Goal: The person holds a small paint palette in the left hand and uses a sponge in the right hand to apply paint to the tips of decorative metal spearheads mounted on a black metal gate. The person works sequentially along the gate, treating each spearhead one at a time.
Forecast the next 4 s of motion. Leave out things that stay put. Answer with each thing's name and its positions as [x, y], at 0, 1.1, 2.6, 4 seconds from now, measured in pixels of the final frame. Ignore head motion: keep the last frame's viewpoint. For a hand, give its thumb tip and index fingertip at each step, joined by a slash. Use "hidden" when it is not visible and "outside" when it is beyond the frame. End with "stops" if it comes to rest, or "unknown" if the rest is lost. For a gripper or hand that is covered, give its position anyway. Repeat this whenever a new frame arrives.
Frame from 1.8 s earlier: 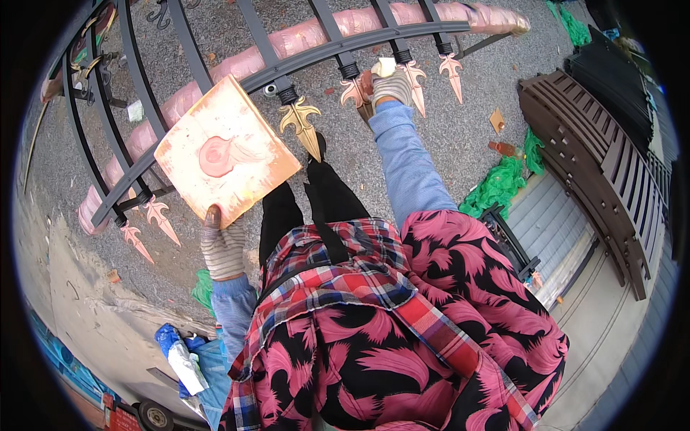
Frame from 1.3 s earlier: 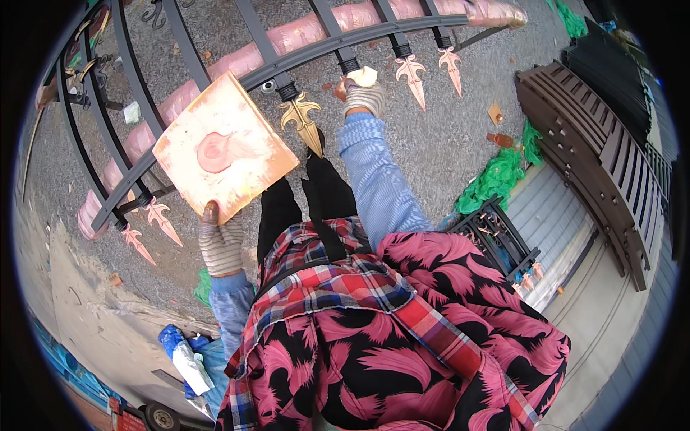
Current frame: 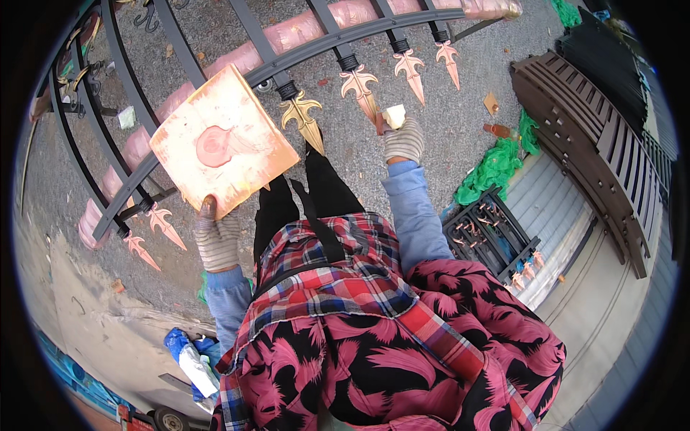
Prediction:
square paint palette: [223, 142] [213, 149] [208, 168] [217, 172]
small paint sponge: [392, 117] [387, 99] [361, 77] [377, 114]
left hand: [211, 200]/[210, 179] [194, 210]/[194, 185] [199, 228]/[197, 200] [210, 230]/[207, 207]
right hand: [381, 108]/[390, 108] [376, 103]/[390, 100] [346, 75]/[358, 75] [365, 124]/[379, 112]

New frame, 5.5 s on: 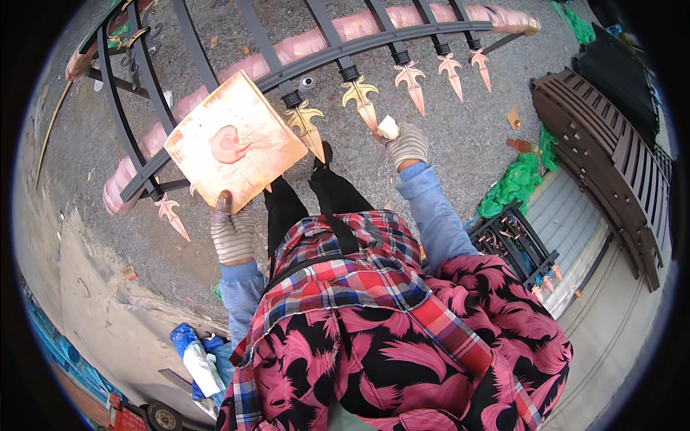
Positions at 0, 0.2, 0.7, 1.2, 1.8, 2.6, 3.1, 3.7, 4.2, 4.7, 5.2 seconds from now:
square paint palette: [235, 142] [232, 139] [226, 143] [223, 145] [216, 153] [218, 149] [219, 148] [226, 144] [228, 144] [239, 143] [244, 141]
small paint sponge: [386, 128] [367, 90] [370, 86] [366, 91] [366, 85] [390, 70] [383, 86] [389, 94] [372, 99] [381, 104] [264, 146]
left hand: [226, 195]/[222, 177] [219, 194]/[218, 175] [214, 196]/[213, 177] [211, 197]/[211, 179] [204, 205]/[206, 186] [207, 202]/[207, 185] [208, 199]/[208, 183] [211, 194]/[212, 176] [212, 197]/[212, 179] [223, 192]/[220, 174] [234, 191]/[231, 173]
right hand: [377, 136]/[389, 125] [361, 105]/[376, 93] [360, 97]/[376, 92] [362, 97]/[375, 91] [362, 89]/[376, 83] [374, 75]/[388, 72] [383, 92]/[396, 87] [379, 102]/[393, 96] [368, 113]/[383, 109] [363, 117]/[379, 99] [271, 158]/[275, 131]

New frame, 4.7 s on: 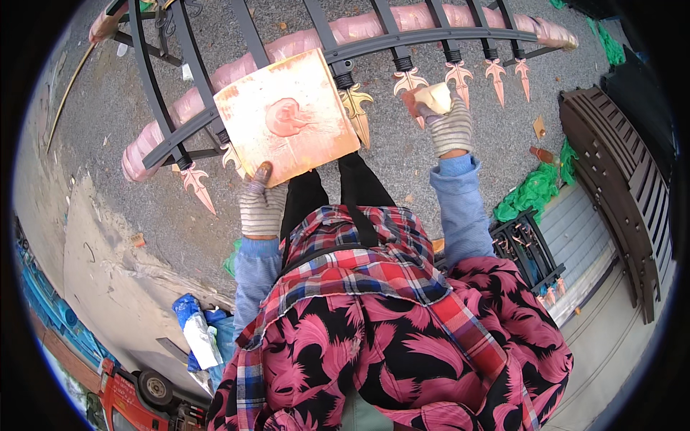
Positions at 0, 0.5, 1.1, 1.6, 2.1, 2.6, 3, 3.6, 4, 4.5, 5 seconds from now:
square paint palette: [286, 119] [291, 118] [276, 110] [273, 108] [262, 117] [257, 123] stops
small paint sponge: [430, 99] [315, 125] [417, 78] [404, 81] [422, 81] [411, 79] [410, 79] [419, 75] [419, 78] [417, 79] [417, 88]
left hand: [265, 168]/[261, 149] [277, 168]/[272, 149] [256, 163]/[254, 144] [251, 162]/[247, 144] [244, 169]/[242, 151] [241, 175]/[239, 157] stops
right hand: [413, 109]/[428, 93] [321, 138]/[328, 111] [413, 91]/[427, 83] [407, 90]/[421, 80] [413, 83]/[427, 81] [399, 81]/[413, 79] [404, 84]/[420, 84] [414, 80]/[428, 79] [404, 80]/[419, 79] [404, 83]/[420, 82] [412, 97]/[429, 95]

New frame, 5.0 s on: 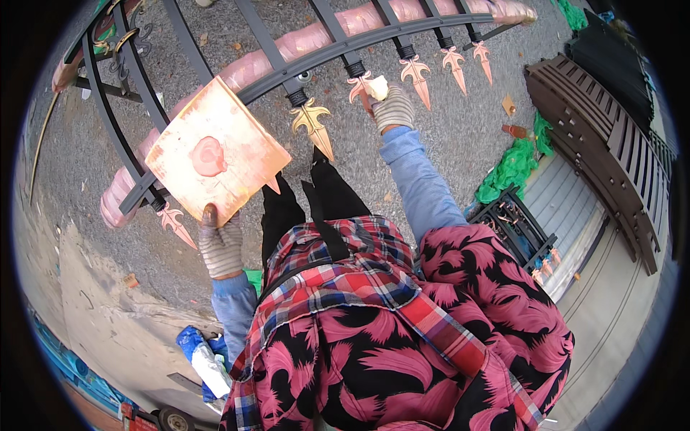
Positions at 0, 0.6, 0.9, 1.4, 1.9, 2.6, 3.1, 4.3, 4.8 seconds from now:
square paint palette: [217, 153] [199, 155] [191, 154] [198, 167] [234, 162] [209, 162] [209, 172] stops
small paint sponge: [375, 89] [402, 126] [357, 122] [369, 133] [295, 137] [348, 122] [326, 124] [336, 106] [361, 105]
left hand: [211, 209]/[207, 190] [193, 213]/[189, 194] [184, 212]/[181, 190] [195, 222]/[190, 203] [222, 213]/[219, 194] [205, 217]/[199, 194] [203, 223]/[199, 203] [199, 225]/[197, 207] unknown
right hand: [372, 100]/[388, 94] [394, 130]/[405, 126] [350, 129]/[366, 117] [360, 140]/[373, 132] [284, 158]/[298, 124] [333, 131]/[344, 115] [326, 130]/[338, 114] [327, 113]/[341, 104] [345, 111]/[364, 102]

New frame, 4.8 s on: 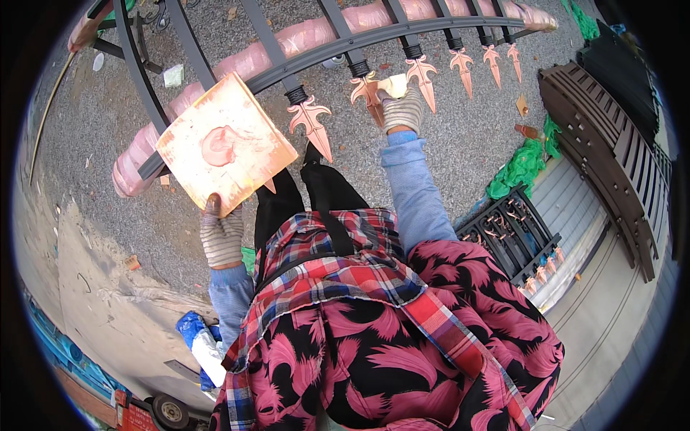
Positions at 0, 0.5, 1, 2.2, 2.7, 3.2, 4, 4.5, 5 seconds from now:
square paint palette: [228, 143] [228, 143] hidden [221, 148] [219, 150] [220, 150] [216, 147] [212, 147] [209, 152]
small paint sponge: [390, 87] [382, 74] [379, 79] [378, 85] [369, 78] [369, 92] [388, 93] [389, 105] [383, 72]
right hand: [374, 92]/[393, 84] [377, 79]/[391, 75] [369, 85]/[387, 79] [366, 89]/[383, 84] [361, 87]/[374, 82] [365, 104]/[381, 99] [379, 102]/[395, 96] [382, 109]/[396, 103] [373, 79]/[389, 76]

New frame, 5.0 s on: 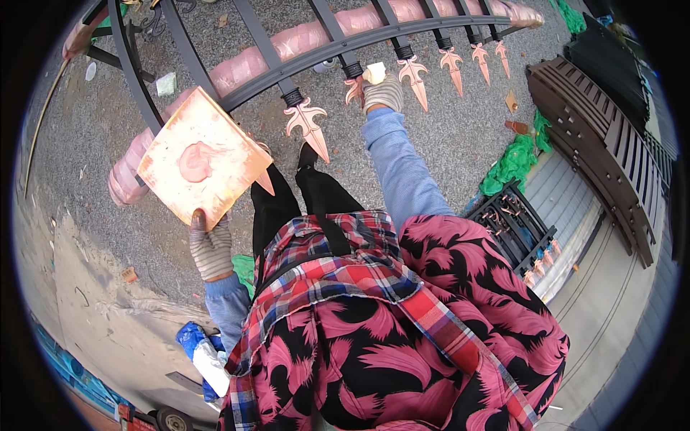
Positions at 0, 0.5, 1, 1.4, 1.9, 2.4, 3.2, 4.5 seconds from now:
square paint palette: [203, 159] [203, 160] [179, 166] [166, 184] [171, 208] [175, 213] [163, 226] [161, 224]
small paint sponge: [372, 74] [389, 66] [387, 105] [374, 115] [382, 69] [376, 57] [388, 97] [233, 143]
left hand: [197, 215]/[196, 196] [198, 216]/[196, 198] [183, 221]/[180, 203] [176, 234]/[173, 218] [186, 258]/[180, 243] [189, 265]/[184, 250] [180, 273]/[174, 258] [175, 274]/[170, 258]
right hand: [363, 82]/[378, 78] [377, 72]/[388, 71] [380, 109]/[393, 106] [367, 119]/[378, 116] [365, 73]/[373, 69] [357, 67]/[369, 61] [379, 104]/[390, 98] [238, 154]/[247, 137]

